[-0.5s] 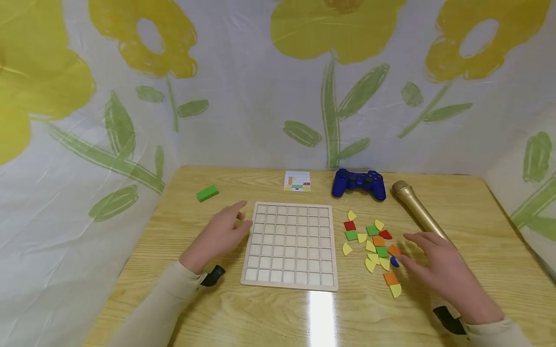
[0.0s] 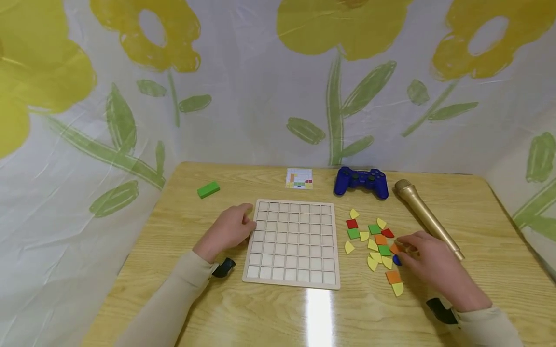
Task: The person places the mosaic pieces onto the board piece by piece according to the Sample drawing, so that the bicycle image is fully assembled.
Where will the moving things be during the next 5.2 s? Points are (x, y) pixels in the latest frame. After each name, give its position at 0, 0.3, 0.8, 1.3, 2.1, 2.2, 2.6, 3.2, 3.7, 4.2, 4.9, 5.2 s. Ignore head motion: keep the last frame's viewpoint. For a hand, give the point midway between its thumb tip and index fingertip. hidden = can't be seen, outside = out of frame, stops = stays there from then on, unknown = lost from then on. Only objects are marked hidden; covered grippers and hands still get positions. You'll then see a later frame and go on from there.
orange square mosaic piece: (394, 249) (394, 247) (393, 247) (395, 247) (296, 223) (289, 224) (275, 225) stops
right hand: (387, 247) (386, 248) (385, 248) (385, 247) (288, 223) (282, 224) (269, 224) (265, 224) (264, 225) (264, 225) (299, 230) (344, 254)

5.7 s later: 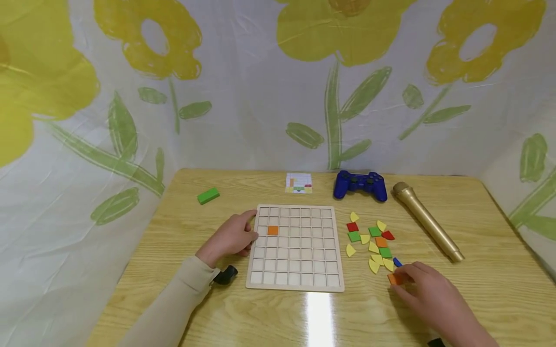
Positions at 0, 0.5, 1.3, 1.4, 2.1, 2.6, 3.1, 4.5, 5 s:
orange square mosaic piece: (394, 280) (392, 277) (373, 267) (363, 261) (295, 239) (272, 240) stops
right hand: (383, 281) (382, 277) (362, 266) (352, 261) (286, 238) (264, 239) (262, 241) (278, 235) (342, 234)

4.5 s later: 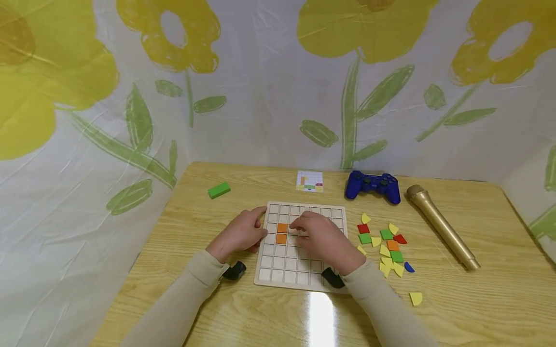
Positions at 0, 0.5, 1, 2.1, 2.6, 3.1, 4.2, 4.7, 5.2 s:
orange square mosaic piece: (393, 246) (391, 244) (390, 243) (390, 244) (391, 244) (392, 243) (391, 243) (391, 243) (369, 239)
right hand: (288, 233) (353, 235) (376, 242) (379, 243) (379, 244) (380, 243) (380, 243) (378, 244) (357, 239)

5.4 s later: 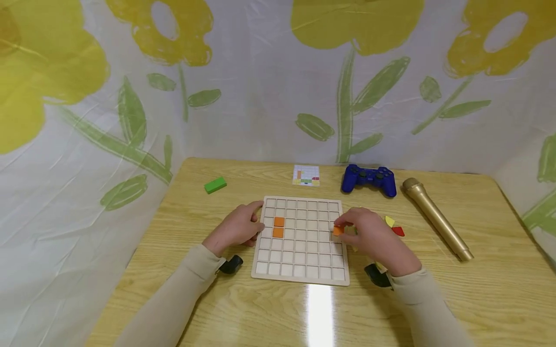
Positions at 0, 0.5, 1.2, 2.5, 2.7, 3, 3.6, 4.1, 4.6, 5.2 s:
orange square mosaic piece: (338, 230) (286, 238) (276, 243) stops
right hand: (329, 231) (279, 238) (269, 242) (273, 242) (291, 238) (329, 237) (363, 239) (365, 241) (364, 241) (358, 239)

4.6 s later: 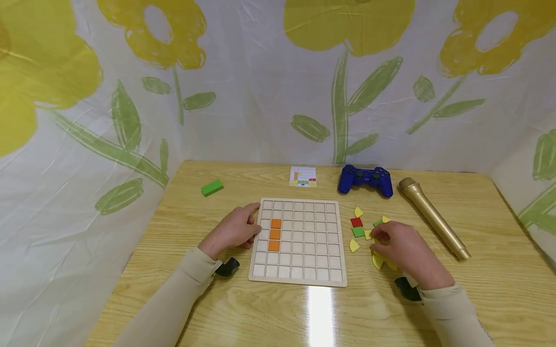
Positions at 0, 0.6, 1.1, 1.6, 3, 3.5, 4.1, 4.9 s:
yellow quarter-circle mosaic piece: (376, 240) (368, 238) (319, 227) (289, 223) stops
right hand: (362, 242) (355, 240) (310, 228) (280, 223) (276, 224) (277, 222) (319, 224) (350, 240)

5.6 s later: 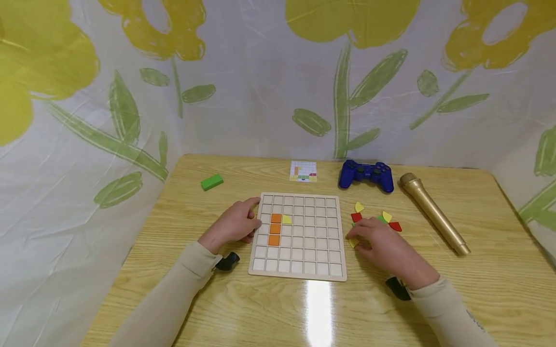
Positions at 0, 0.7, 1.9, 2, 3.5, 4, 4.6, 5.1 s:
yellow quarter-circle mosaic piece: (354, 242) (352, 243) (281, 240) (273, 243) (261, 252) stops
right hand: (344, 242) (344, 243) (277, 240) (268, 244) (255, 252) (255, 252) (278, 247) (342, 253)

